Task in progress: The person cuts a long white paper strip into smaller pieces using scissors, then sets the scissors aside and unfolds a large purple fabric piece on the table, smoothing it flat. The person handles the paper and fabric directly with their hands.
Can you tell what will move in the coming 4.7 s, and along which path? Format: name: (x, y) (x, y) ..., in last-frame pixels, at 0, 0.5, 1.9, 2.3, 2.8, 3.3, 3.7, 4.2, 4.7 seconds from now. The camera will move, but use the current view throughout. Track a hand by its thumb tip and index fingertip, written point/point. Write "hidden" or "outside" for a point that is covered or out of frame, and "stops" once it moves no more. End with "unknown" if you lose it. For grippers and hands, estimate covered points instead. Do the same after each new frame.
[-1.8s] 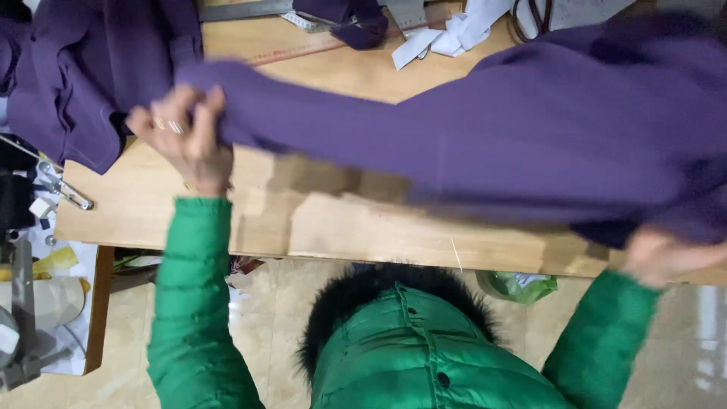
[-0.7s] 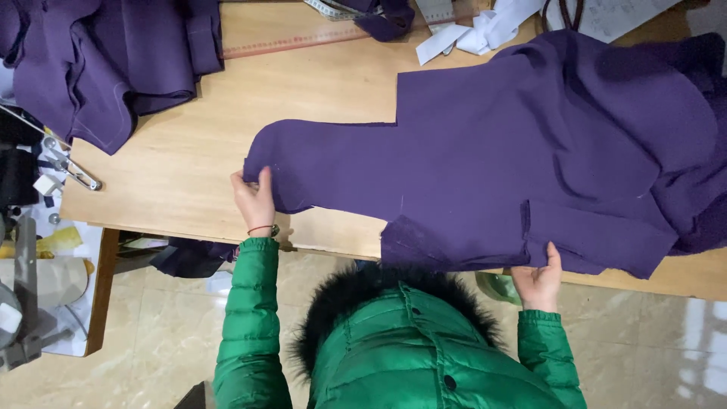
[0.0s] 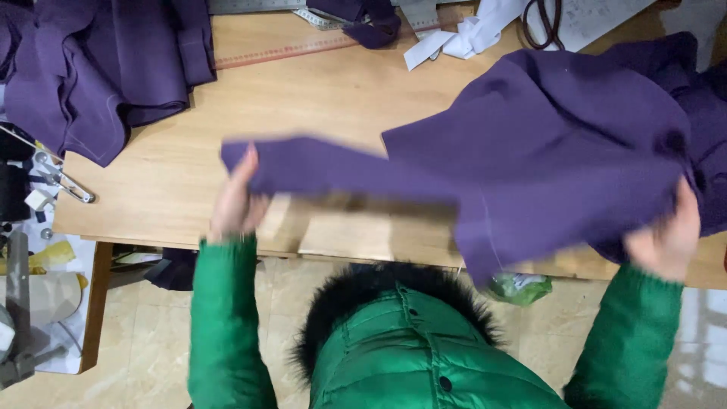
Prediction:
large purple fabric piece: (545, 159) (495, 104) (487, 143) (485, 140) (488, 141) stops
left hand: (252, 151)/(265, 143) (123, 66)/(150, 20) (238, 194)/(229, 196) (236, 190)/(230, 191) (252, 156)/(245, 151) (254, 189)/(238, 185) (250, 193)/(235, 186) stops

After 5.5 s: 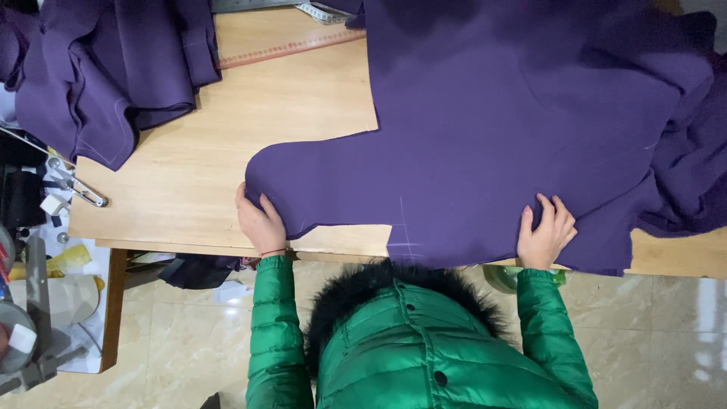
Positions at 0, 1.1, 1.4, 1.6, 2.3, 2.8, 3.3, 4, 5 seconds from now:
left hand: (261, 196)/(243, 183) (261, 196)/(243, 182) (262, 196)/(244, 183) (262, 196)/(244, 183) (261, 196)/(243, 182) (262, 196)/(244, 183) (262, 196)/(244, 183) (262, 197)/(244, 183) (250, 203)/(230, 191)

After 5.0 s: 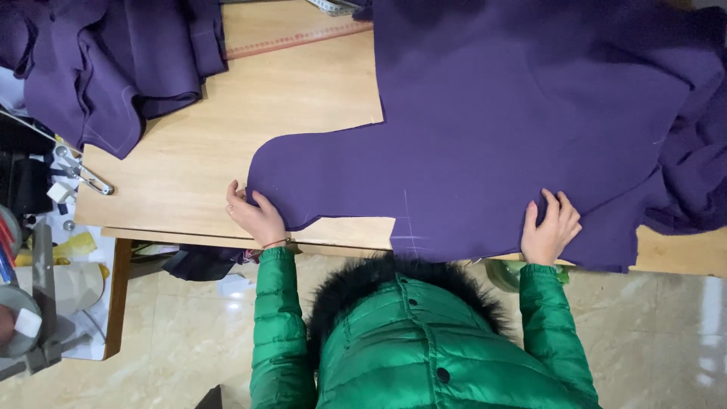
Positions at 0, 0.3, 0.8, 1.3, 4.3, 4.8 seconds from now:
large purple fabric piece: (509, 130) (514, 130) (512, 140) (507, 141) (521, 141) (521, 141)
left hand: (254, 194)/(234, 181) (267, 185)/(237, 180) (264, 182)/(248, 184) (412, 206)/(398, 193) (459, 219)/(444, 200) (459, 218)/(445, 199)
right hand: (532, 203)/(544, 192) (528, 206)/(539, 195) (592, 219)/(605, 210) (613, 225)/(623, 219) unknown

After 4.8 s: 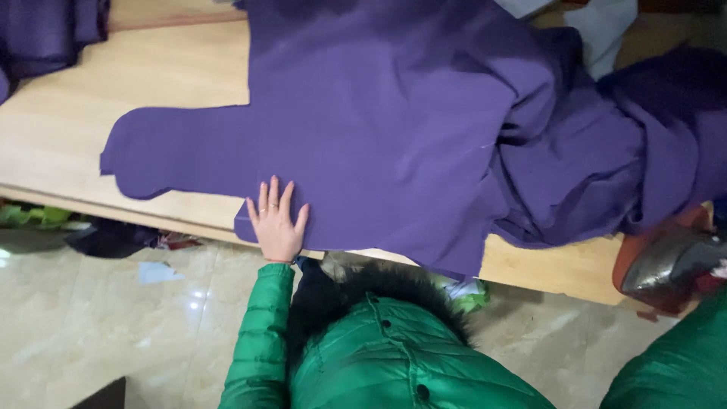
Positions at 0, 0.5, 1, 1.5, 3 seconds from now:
left hand: (306, 205)/(292, 184) (268, 212)/(245, 189) (180, 208)/(148, 188) (143, 148)/(125, 152) (146, 151)/(148, 150)

